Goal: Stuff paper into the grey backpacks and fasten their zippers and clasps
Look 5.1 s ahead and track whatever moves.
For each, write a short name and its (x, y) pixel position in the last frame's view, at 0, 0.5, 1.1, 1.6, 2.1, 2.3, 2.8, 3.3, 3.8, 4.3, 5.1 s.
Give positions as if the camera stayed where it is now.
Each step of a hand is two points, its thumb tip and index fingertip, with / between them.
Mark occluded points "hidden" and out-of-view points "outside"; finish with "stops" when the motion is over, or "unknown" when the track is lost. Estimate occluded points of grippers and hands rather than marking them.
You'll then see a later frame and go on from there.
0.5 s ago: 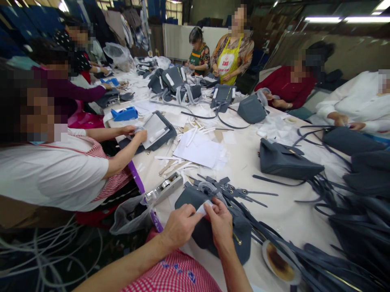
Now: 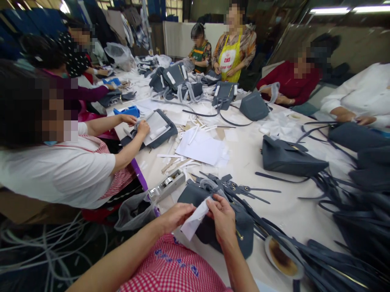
white tissue paper: (196, 218) (199, 214) (206, 207) (206, 208) (202, 223) (202, 226) (208, 224) (211, 217) (213, 215) (205, 200) hidden
left hand: (194, 205)/(200, 215) (204, 218)/(198, 217) (205, 206)/(202, 209) (206, 207)/(205, 212) (212, 214)/(205, 211) (214, 212)/(209, 212) (218, 208)/(213, 208) (216, 204)/(217, 203) (217, 201)/(216, 202) (207, 202)/(205, 204) (200, 210)/(205, 214)
right hand: (208, 199)/(212, 196) (210, 201)/(211, 196) (209, 203)/(212, 198) (212, 203)/(212, 203) (214, 204)/(220, 201) (215, 202)/(220, 202) (246, 239)/(237, 224) outside outside (260, 271)/(256, 279) (203, 203)/(210, 214)

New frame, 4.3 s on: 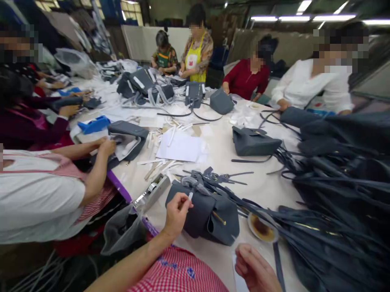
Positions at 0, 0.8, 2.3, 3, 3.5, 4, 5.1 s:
grey backpack: (205, 213) (205, 213) (205, 213) (205, 213) (205, 213) (219, 180) (235, 116)
white tissue paper: (190, 199) hidden (181, 231) (182, 231) (188, 228) hidden hidden
left hand: (192, 201)/(190, 203) (186, 210)/(192, 212) (189, 213)/(182, 209) (191, 214)/(189, 211) (193, 216)/(186, 217) (171, 208)/(173, 210) unknown
right hand: (244, 250)/(242, 259) (187, 203)/(196, 211) (191, 199)/(188, 198) (188, 206)/(189, 197) (198, 201)/(200, 185) (238, 131)/(238, 121) outside

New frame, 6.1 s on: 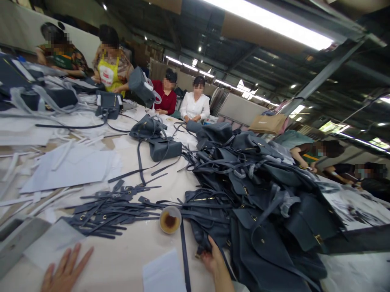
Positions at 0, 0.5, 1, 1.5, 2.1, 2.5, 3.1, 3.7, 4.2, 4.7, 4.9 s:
grey backpack with gold zipper and clasp: (208, 219) (213, 196) (206, 178) (118, 232) (118, 265) (102, 262) (118, 229) (100, 252) (101, 262) (101, 266) (103, 265)
right hand: (206, 231)/(207, 237) (224, 211)/(225, 203) (229, 171)/(226, 164) (153, 214)/(176, 231) (124, 271)/(132, 280) outside (92, 282)/(85, 284) (124, 214)/(116, 207) (113, 238)/(113, 242) (108, 244)/(114, 248) (109, 244)/(114, 248)

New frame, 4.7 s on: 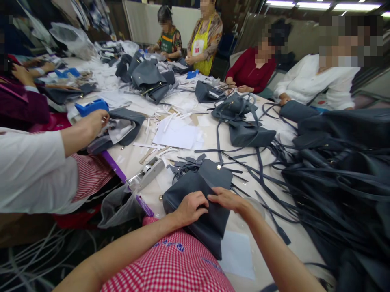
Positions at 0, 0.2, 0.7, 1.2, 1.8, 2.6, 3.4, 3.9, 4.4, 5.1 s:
grey backpack with gold zipper and clasp: (200, 207) (200, 207) (201, 207) (201, 205) (203, 204) (207, 199) (208, 199) (203, 207) stops
left hand: (208, 210)/(207, 210) (208, 210)/(206, 211) (194, 206)/(193, 208) (206, 210)/(203, 213) (161, 200)/(157, 204) (205, 193)/(206, 196) (231, 216)/(229, 221) (229, 235)/(222, 239) (229, 240)/(220, 245) (226, 243)/(219, 247)
right hand: (209, 197)/(211, 201) (209, 197)/(211, 201) (209, 197)/(208, 203) (208, 198)/(210, 202) (214, 191)/(211, 191) (232, 204)/(229, 206) (240, 219)/(239, 218) (233, 234)/(228, 228) (244, 241)/(238, 235) (231, 241)/(231, 250)

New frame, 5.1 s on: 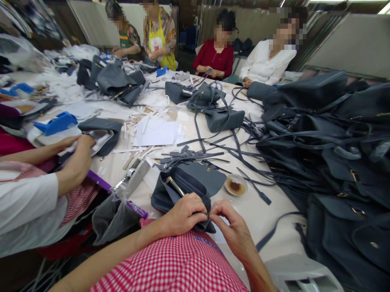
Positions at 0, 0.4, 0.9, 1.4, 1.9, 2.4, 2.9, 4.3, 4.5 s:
grey backpack with gold zipper and clasp: (184, 195) (186, 194) (185, 195) (185, 194) (184, 194) (193, 183) (188, 195) (186, 199) (187, 198)
left hand: (209, 216)/(204, 222) (210, 214)/(205, 221) (208, 213)/(205, 219) (209, 219)/(206, 211) (206, 228)/(203, 221) (189, 192)/(198, 189) (189, 188)/(194, 193) (192, 201)/(194, 205) (195, 204)/(196, 205)
right hand: (212, 214)/(213, 221) (216, 215)/(215, 221) (232, 220)/(231, 219) (210, 209)/(208, 216) (239, 232)/(236, 227) (219, 172)/(218, 166) (219, 202)/(204, 194) (224, 199)/(223, 198) (210, 197)/(209, 198)

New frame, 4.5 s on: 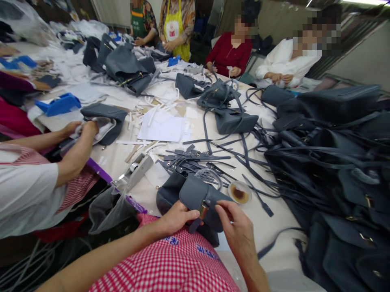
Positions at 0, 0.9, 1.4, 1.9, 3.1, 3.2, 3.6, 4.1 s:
left hand: (203, 214)/(203, 213) (201, 215)/(204, 211) (202, 212)/(200, 215) (203, 208)/(201, 210) (208, 224)/(191, 211) (205, 222)/(191, 211) (202, 220)/(193, 211) (207, 217)/(194, 212)
right hand: (220, 208)/(218, 208) (211, 203)/(208, 205) (215, 206)/(215, 213) (239, 264)/(236, 260) (213, 215)/(210, 201) stops

